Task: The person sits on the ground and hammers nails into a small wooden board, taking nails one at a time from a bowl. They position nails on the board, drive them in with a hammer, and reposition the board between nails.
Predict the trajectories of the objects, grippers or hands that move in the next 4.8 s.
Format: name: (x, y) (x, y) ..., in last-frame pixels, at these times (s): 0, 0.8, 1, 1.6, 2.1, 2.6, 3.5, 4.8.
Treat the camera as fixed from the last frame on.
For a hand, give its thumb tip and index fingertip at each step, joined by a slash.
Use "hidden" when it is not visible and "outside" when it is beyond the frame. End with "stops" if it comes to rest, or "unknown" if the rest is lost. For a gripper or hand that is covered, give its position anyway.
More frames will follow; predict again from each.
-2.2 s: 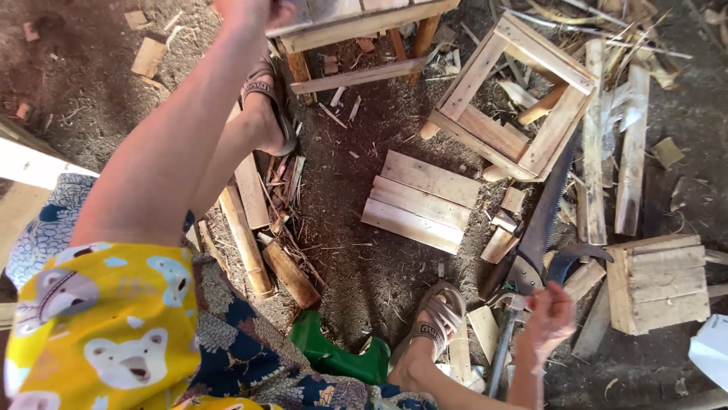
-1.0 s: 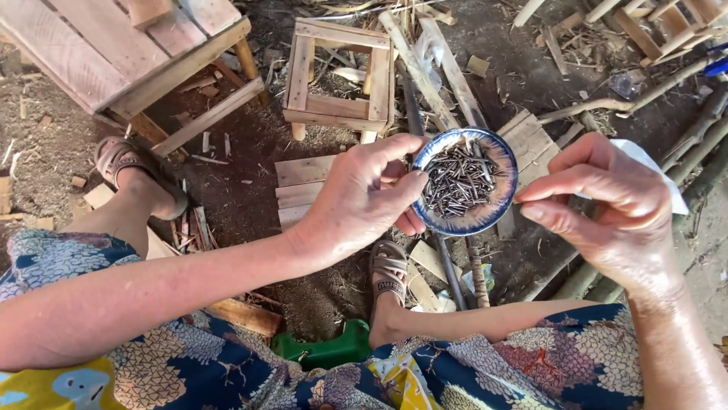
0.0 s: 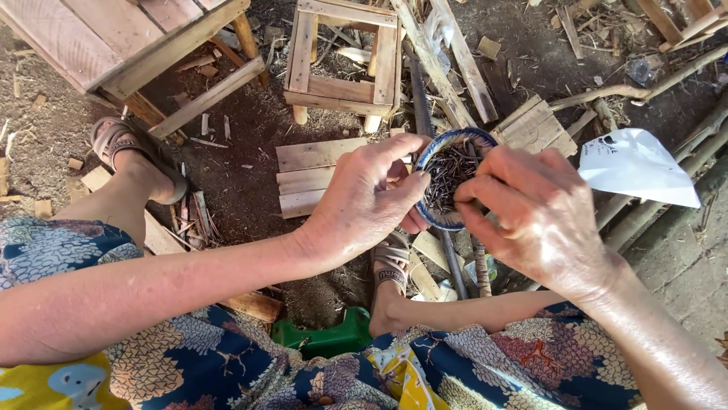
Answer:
blue-rimmed bowl of nails: (456, 178) (445, 186) (450, 185) (445, 193) (343, 104) (81, 28) outside hidden
small metal nail: hidden hidden hidden (463, 205) hidden hidden (561, 157) (547, 122)
left hand: (428, 179)/(442, 147) (416, 187)/(427, 152) (419, 186)/(429, 148) (416, 189)/(430, 167) (310, 117)/(318, 96) (59, 14)/(48, 8) (185, 6)/outside (164, 52)/(166, 50)
right hand: (463, 202)/(469, 197) (457, 215)/(456, 205) (448, 225)/(454, 211) (478, 209)/(472, 200) (534, 156)/(532, 155) (524, 115)/(515, 114) (571, 149)/(565, 154) (558, 127)/(556, 132)

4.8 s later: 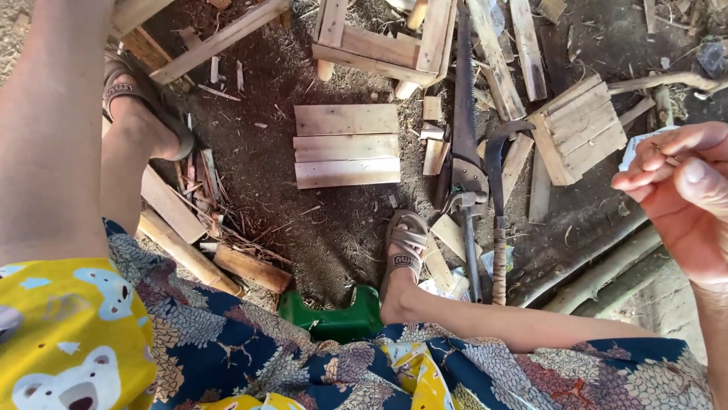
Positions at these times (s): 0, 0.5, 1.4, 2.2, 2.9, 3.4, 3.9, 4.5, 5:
claw hammer: (469, 233) (469, 233) (469, 233) (469, 214) (438, 184) (389, 153) (381, 152) (384, 153) (375, 151)
small metal nail: (667, 156) (585, 159) (358, 170) (361, 135) (361, 134) (359, 135) (356, 136) (358, 138) (351, 131)
left hand: outside (207, 18)/(215, 26) (365, 170)/(366, 165) (360, 136)/(362, 134) (361, 137)/(360, 133) (356, 138)/(358, 135) (355, 140)/(357, 136) (356, 140)/(359, 138) (347, 133)/(351, 129)
right hand: (683, 167)/(673, 170) (593, 152)/(584, 146) (412, 192)/(415, 183) (459, 210)/(470, 207) (430, 178)/(437, 175) (383, 151)/(385, 147) stops

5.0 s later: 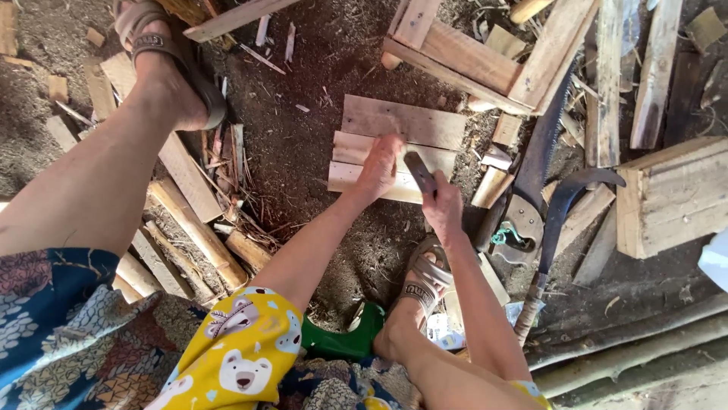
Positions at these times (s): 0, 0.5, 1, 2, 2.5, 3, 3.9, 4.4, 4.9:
claw hammer: (422, 177) (446, 186) (425, 171) (436, 169) (525, 228) (517, 248) stops
small three-slat wooden board: (397, 149) (397, 149) (397, 149) (397, 149) (397, 149) (398, 152) (396, 153) (386, 166) (386, 166)
left hand: (395, 148)/(402, 144) (404, 161)/(408, 150) (392, 138)/(388, 137) (385, 149)/(395, 139) (362, 129)/(365, 114) (343, 122)/(337, 113) (338, 127)/(337, 122) (242, 76)/(229, 66) outside
right hand: (431, 181)/(430, 181) (446, 194)/(448, 184) (434, 180)/(433, 183) (433, 184)/(435, 175) (518, 234)/(528, 237) (492, 194)/(501, 174) (450, 174)/(458, 149) (484, 202)/(484, 188) (580, 296)/(580, 277)

